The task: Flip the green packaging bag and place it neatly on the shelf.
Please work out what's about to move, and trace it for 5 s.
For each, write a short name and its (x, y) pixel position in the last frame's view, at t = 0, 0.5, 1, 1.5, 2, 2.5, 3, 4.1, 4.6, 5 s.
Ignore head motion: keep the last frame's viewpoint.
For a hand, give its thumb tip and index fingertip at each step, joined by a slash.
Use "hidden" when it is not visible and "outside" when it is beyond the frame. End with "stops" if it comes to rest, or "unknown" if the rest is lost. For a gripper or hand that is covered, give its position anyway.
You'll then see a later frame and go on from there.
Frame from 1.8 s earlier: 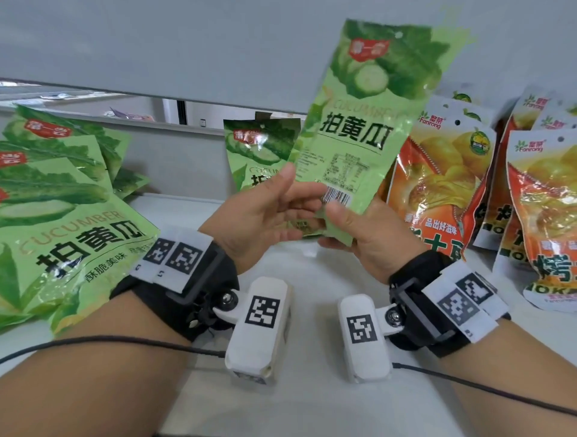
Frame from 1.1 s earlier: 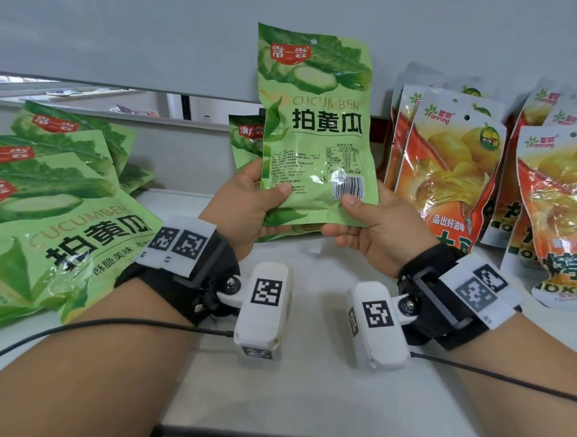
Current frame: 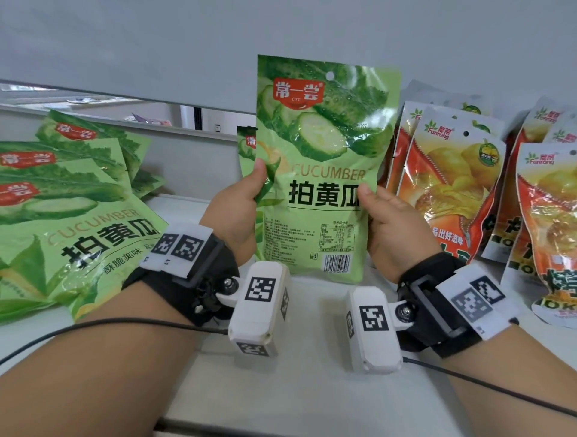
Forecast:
green cucumber snack bag: (320, 171) (321, 173) (226, 207) (180, 257) stops
green cucumber snack bag: (247, 153) (247, 153) (247, 153) (247, 153) (282, 175) (324, 97) (278, 157) (292, 209) (282, 180) (280, 156)
left hand: (260, 159)/(287, 171) (274, 159)/(266, 147) (185, 170)/(168, 158) (2, 188)/(11, 184) (90, 199)/(93, 188) (173, 178)/(167, 183) (217, 125)/(229, 138) (261, 173)/(269, 181) (248, 194)/(251, 200) (252, 205)/(240, 221)
right hand: (355, 186)/(337, 184) (329, 192)/(326, 184) (280, 203)/(273, 199) (300, 204)/(311, 203) (299, 203)/(297, 190) (340, 165)/(345, 148) (317, 193)/(316, 179) (321, 212)/(320, 207) (318, 212)/(314, 211) (320, 206)/(321, 207)

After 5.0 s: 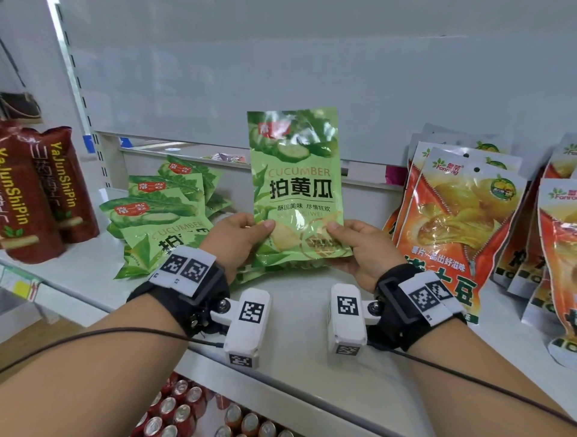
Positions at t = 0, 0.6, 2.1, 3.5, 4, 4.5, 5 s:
green cucumber snack bag: (298, 187) (282, 175) (298, 187) (322, 215) (301, 200) (337, 204) (362, 194)
left hand: (273, 221)/(267, 232) (268, 212)/(248, 227) (281, 220)/(269, 212) (293, 192)/(299, 185) (267, 163)/(289, 170) (276, 173)/(298, 189) (232, 224)/(229, 216)
right hand: (324, 226)/(326, 226) (331, 210)/(320, 218) (327, 221)/(319, 218) (359, 196)/(391, 151) (313, 214)/(320, 207) (346, 212)/(347, 198) (361, 224)/(364, 205)

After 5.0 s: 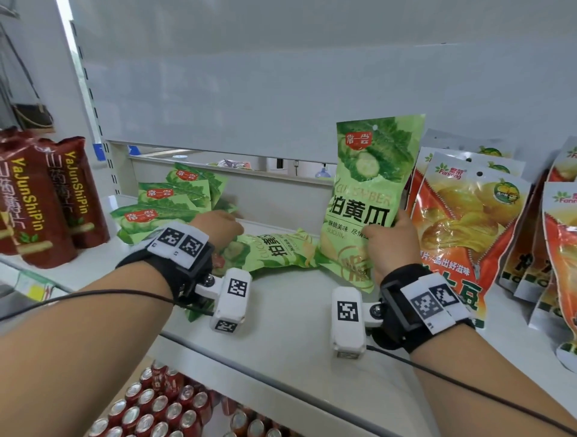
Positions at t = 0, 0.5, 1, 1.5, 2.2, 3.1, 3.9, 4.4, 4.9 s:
green cucumber snack bag: (269, 250) (267, 250) (304, 249) (269, 252) (287, 179) (262, 170) (255, 167) hidden hidden
green cucumber snack bag: (365, 200) (363, 202) (367, 200) (372, 203) (364, 188) (299, 199) (298, 143) stops
green cucumber snack bag: (149, 227) (149, 227) (149, 227) (149, 227) (149, 227) (149, 227) (149, 227) (143, 242) (182, 217)
green cucumber snack bag: (176, 196) (176, 196) (176, 196) (176, 196) (176, 196) (176, 196) (176, 196) (176, 196) (177, 227)
left hand: (239, 230)/(236, 222) (235, 255)/(216, 222) (308, 251)/(300, 253) (300, 259)/(270, 240) (262, 172)/(280, 170) (255, 153)/(268, 179) (191, 158)/(197, 168) (121, 229)/(122, 227) (138, 231)/(141, 221)
right hand: (366, 229)/(367, 211) (369, 227)/(375, 208) (370, 229)/(377, 212) (373, 231)/(378, 215) (378, 208)/(374, 198) (311, 215)/(304, 211) (254, 222)/(253, 223) (221, 245)/(225, 243) (248, 235)/(246, 233)

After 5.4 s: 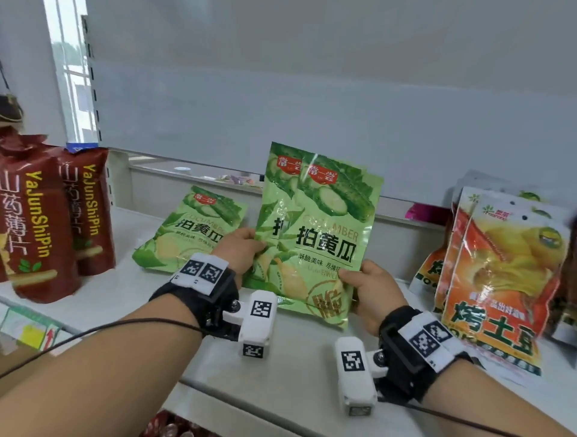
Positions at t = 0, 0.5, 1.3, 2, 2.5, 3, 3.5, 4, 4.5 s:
green cucumber snack bag: (325, 241) (314, 254) (309, 182) stops
green cucumber snack bag: (279, 221) (283, 231) (273, 196) (273, 196) (273, 196) hidden hidden hidden hidden
green cucumber snack bag: (192, 232) (192, 232) (192, 232) (170, 235) (189, 219) (263, 251) (306, 283) (301, 280) (299, 261)
green cucumber snack bag: (239, 237) (239, 237) (239, 237) (230, 222) (247, 180) (320, 228) (357, 260) (356, 245) (349, 232)
left hand: (263, 245)/(264, 245) (276, 220)/(279, 237) (184, 215)/(192, 195) (153, 249)/(140, 225) (162, 238)/(168, 229) (214, 255)/(226, 254) (262, 275)/(266, 284) (266, 273)/(267, 280) (265, 253)/(266, 260)
right hand: (337, 271)/(335, 264) (323, 280)/(325, 277) (249, 225)/(252, 221) (222, 236)/(227, 237) (237, 218)/(226, 217) (320, 249)/(307, 239) (345, 273)/(342, 288) (312, 292)/(344, 261) (308, 269)/(342, 245)

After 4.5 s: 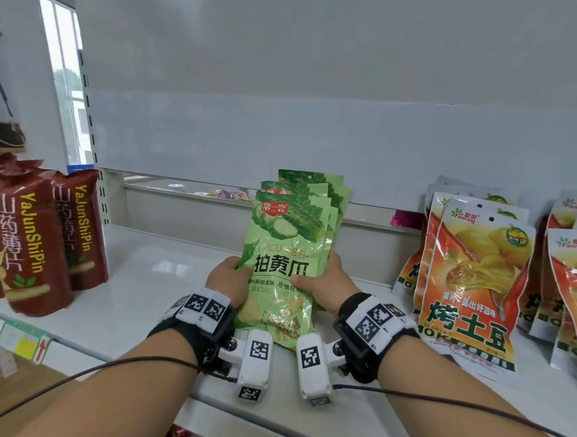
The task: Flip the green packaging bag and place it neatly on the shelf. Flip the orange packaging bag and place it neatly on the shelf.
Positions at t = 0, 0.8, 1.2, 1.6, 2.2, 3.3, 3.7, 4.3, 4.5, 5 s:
green cucumber snack bag: (283, 268) (285, 271) (270, 268) stops
green cucumber snack bag: (326, 239) (337, 301) stops
orange roasted potato snack bag: (475, 279) (475, 279) (475, 279) (475, 279) (486, 268) (476, 278) (494, 265) (488, 261) (488, 263) (491, 257)
left hand: (249, 262)/(251, 268) (274, 246)/(249, 227) (375, 251)/(365, 242) (429, 246)/(439, 243) (456, 217)/(468, 230) (436, 286)/(449, 297) (462, 304)/(462, 302) (460, 305)/(465, 300) (463, 305)/(468, 304) (462, 325)/(462, 300)
right hand: (289, 275)/(324, 252) (325, 270)/(347, 255) (448, 278)/(454, 260) (517, 288)/(524, 276) (548, 236)/(542, 246) (519, 301)/(523, 306) (514, 307)/(510, 300) (508, 319)/(508, 303) (512, 314)/(517, 304) (511, 312)/(519, 309)

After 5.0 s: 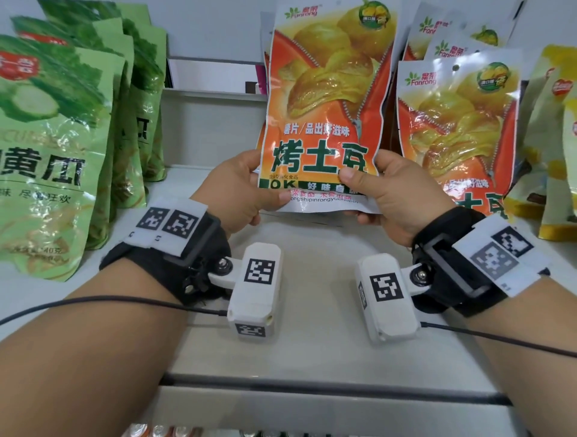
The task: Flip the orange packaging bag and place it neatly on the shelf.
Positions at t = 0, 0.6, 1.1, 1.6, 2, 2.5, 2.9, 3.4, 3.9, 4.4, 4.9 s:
orange roasted potato snack bag: (326, 104) (341, 70) (285, 90) (293, 91) (315, 109) (352, 116) (378, 100) (388, 116) (395, 115) (330, 89) (317, 138)
left hand: (292, 193)/(290, 163) (293, 152)/(280, 127) (299, 160)/(284, 131) (272, 136)/(285, 133) (276, 143)/(296, 145) (293, 171)/(312, 129) (297, 62)/(327, 76) (302, 80)/(319, 62) (307, 90)/(322, 95) (251, 73)/(282, 114) (285, 183)/(258, 163)
right hand: (336, 166)/(344, 161) (348, 152)/(355, 137) (359, 151)/(369, 136) (346, 183)/(339, 164) (348, 167)/(342, 160) (371, 141)/(374, 128) (433, 81)/(368, 105) (423, 84)/(397, 75) (462, 62)/(390, 77) (397, 109)/(334, 114) (319, 169)/(319, 147)

